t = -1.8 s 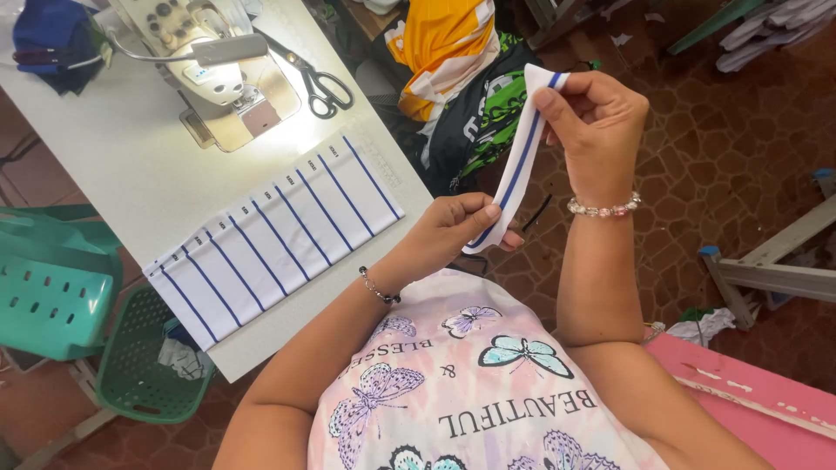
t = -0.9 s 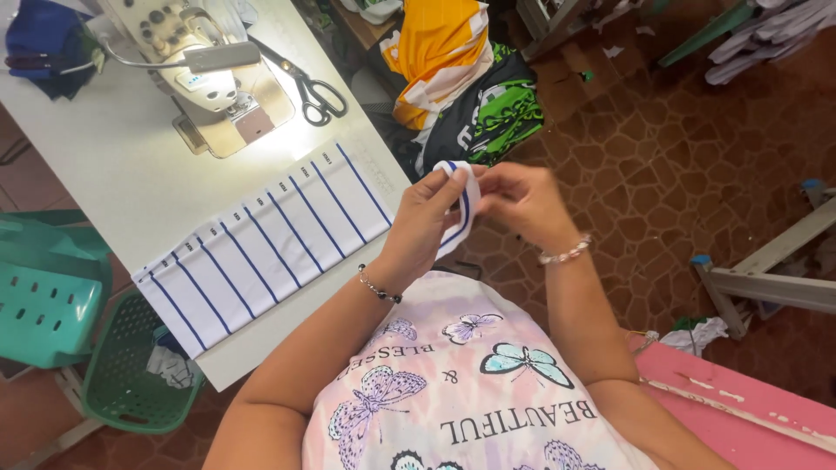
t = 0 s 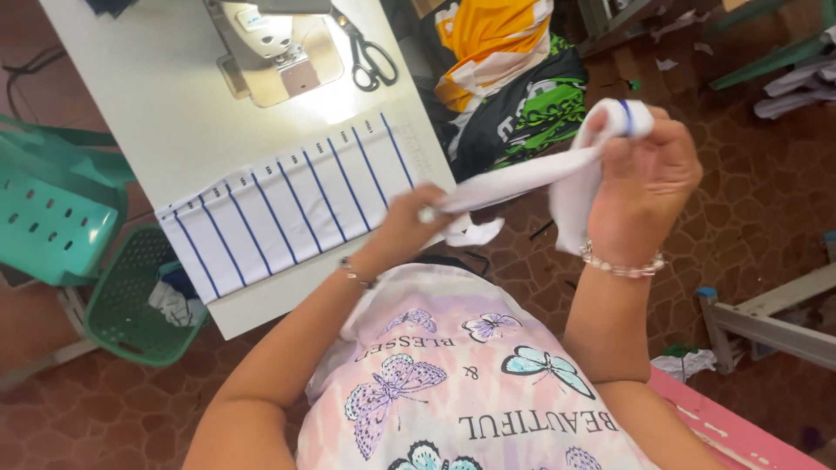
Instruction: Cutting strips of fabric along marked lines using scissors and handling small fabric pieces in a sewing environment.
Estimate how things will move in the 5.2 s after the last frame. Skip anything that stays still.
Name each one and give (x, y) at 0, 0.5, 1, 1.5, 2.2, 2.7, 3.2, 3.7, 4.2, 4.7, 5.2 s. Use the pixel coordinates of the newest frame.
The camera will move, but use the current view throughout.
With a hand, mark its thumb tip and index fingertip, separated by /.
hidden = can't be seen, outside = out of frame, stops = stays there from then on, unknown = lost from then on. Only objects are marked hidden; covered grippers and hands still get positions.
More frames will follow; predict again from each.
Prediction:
white fabric strip with blue stripe: (536, 174) (204, 101) (188, 93) (178, 89) hidden hidden hidden hidden hidden hidden hidden
black tailor's scissors: (358, 42) (358, 42) (372, 74) (425, 129) (459, 252) (443, 246) (433, 240) stops
left hand: (457, 223)/(458, 201) (144, 82)/(159, 85) (201, 84)/(179, 50) (366, 199)/(351, 162) (378, 182)/(351, 149) (342, 187)/(313, 158) stops
right hand: (585, 141)/(599, 141) (386, 119)/(383, 128) (376, 86)/(388, 77) (434, 176)/(434, 162) (472, 282)/(483, 295) (455, 282)/(469, 299) (441, 278)/(457, 292) stops

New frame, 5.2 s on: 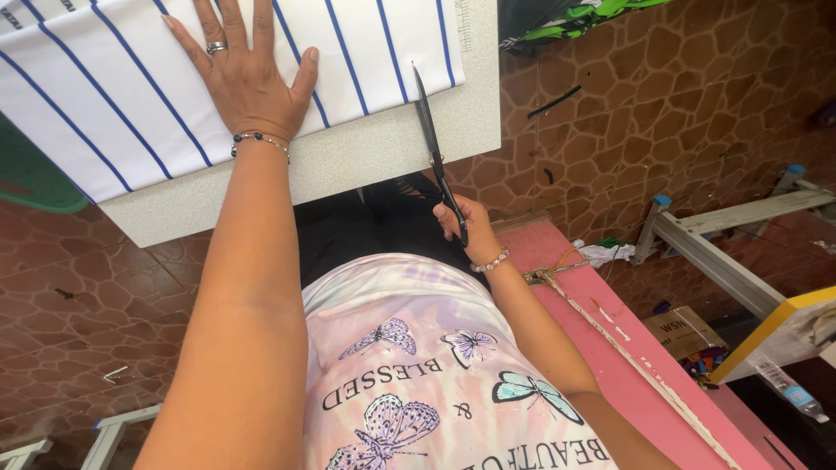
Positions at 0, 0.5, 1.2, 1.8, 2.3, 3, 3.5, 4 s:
black tailor's scissors: (438, 167) (438, 167) (441, 166) (436, 139) (425, 111) (419, 80) (412, 50) (409, 30)
right hand: (436, 206)/(447, 225) (436, 206)/(447, 225) (434, 205)/(454, 224) (427, 181)/(451, 199) (418, 156)/(444, 181) (411, 131)/(446, 155) (407, 104)/(439, 131) (406, 87)/(431, 122)

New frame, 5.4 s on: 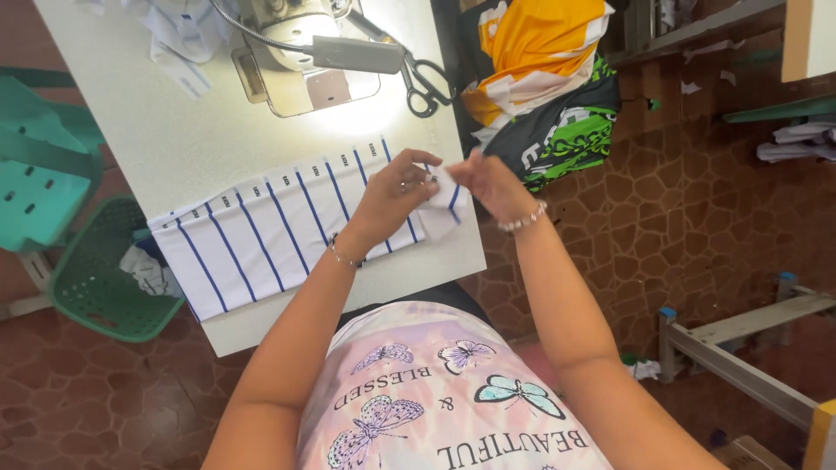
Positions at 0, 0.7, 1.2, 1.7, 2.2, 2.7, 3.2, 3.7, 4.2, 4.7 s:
white fabric strip with blue stripe: (444, 196) (513, 279) (531, 323) (544, 333) (539, 324) (532, 332) (549, 337) (558, 334) stops
left hand: (436, 185)/(436, 161) (520, 303)/(509, 284) (535, 317)/(526, 303) (559, 325)/(549, 311) (536, 313)/(531, 301) (535, 322)/(529, 304) (554, 337)/(550, 317) (566, 345)/(560, 327) stops
right hand: (463, 157)/(440, 165) (522, 271)/(529, 258) (564, 322)/(556, 288) (579, 312)/(565, 310) (567, 312)/(558, 321) (587, 324)/(552, 317) (568, 314)/(566, 315) (577, 297)/(575, 300) (590, 313)/(579, 307) (581, 302)/(578, 301)

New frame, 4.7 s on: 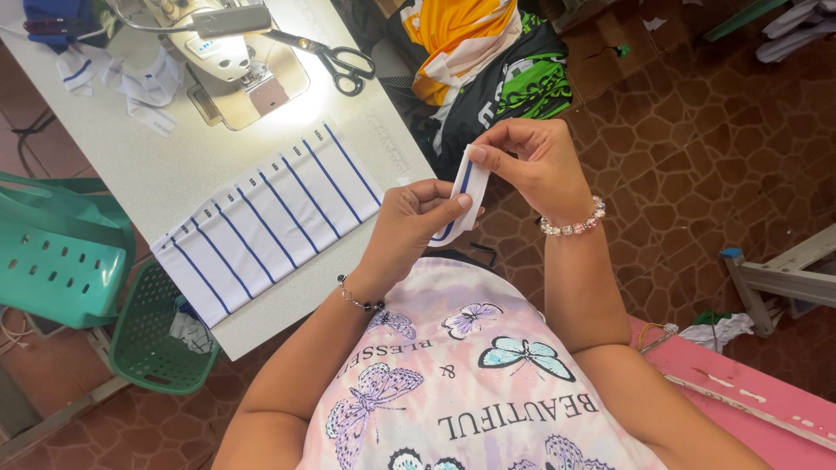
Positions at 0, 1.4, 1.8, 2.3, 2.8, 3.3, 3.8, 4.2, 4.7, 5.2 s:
white fabric strip with blue stripe: (468, 193) (477, 182) (504, 159) (391, 142) (133, 104) (91, 84) (174, 133) (171, 159) (198, 170) (208, 169)
left hand: (474, 201)/(474, 197) (476, 206)/(483, 203) (465, 243)/(466, 235) (305, 203)/(316, 201) (41, 126)/(48, 114) (4, 95)/outside (194, 157)/(172, 114) (245, 140)/(264, 145) (272, 155)/(293, 164) (289, 164)/(306, 171)
right hand: (470, 152)/(473, 156) (495, 108)/(502, 116) (597, 60)/(599, 69) (496, 61)/(499, 68) (298, 59)/(307, 59) (272, 66)/(284, 65) (229, 114)/(231, 105) (251, 117)/(261, 114) (271, 108)/(278, 124) (288, 145)/(267, 102)

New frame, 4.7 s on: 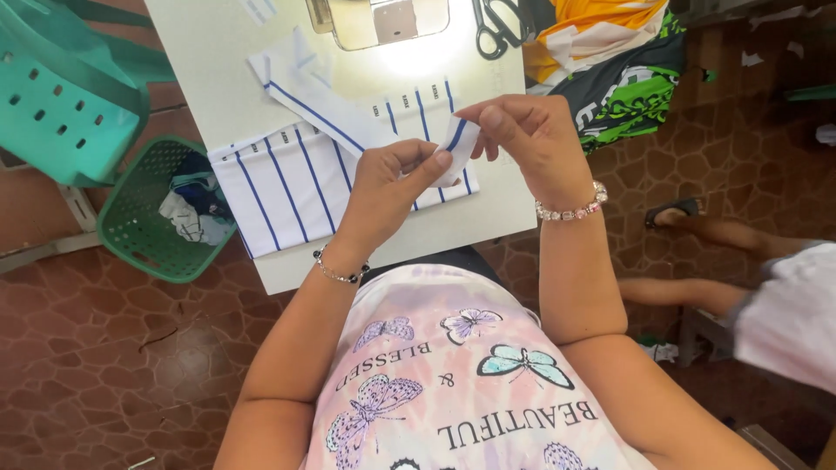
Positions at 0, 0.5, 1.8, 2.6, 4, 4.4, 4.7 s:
white fabric strip with blue stripe: (359, 137) (396, 160) (407, 157) (411, 163) (418, 172) stops
left hand: (453, 155)/(456, 161) (480, 181)/(485, 187) (485, 177)/(485, 190) (490, 181)/(489, 179) (495, 190)/(497, 192) (495, 189)/(497, 189) (489, 187)/(493, 188)
right hand: (487, 110)/(465, 114) (500, 169)/(495, 109) (493, 145)/(489, 113) (529, 131)/(502, 120) (535, 140)/(509, 136) (516, 147)/(503, 152) (527, 139)/(506, 155)

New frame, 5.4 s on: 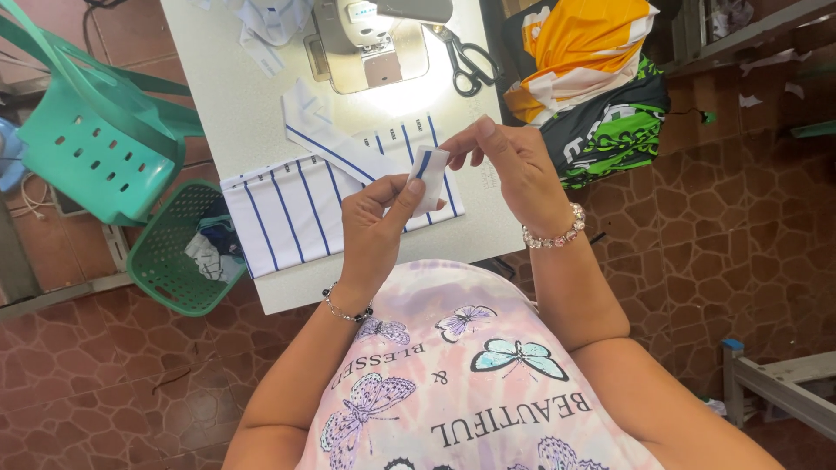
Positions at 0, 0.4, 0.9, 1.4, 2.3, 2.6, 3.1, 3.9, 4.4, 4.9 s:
black tailor's scissors: (456, 47) (456, 47) (456, 47) (456, 47) (460, 63) (475, 78) (513, 225) (461, 268) stops
white fabric strip with blue stripe: (368, 167) (371, 166) (375, 162) (377, 169) (263, 54) (309, 53) (319, 110) stops
left hand: (422, 179)/(434, 184) (426, 180)/(437, 184) (414, 176)/(439, 175) (434, 181)/(451, 180) outside/(262, 7) (300, 38)/(308, 22) (353, 129)/(346, 99) (421, 183)/(403, 149) stops
right hand: (488, 118)/(442, 151) (467, 131)/(440, 152) (497, 107)/(443, 142) (447, 148)/(438, 141) (470, 81)/(478, 63) (486, 112)/(490, 92) (506, 270)/(519, 265) (459, 299)/(472, 316) stops

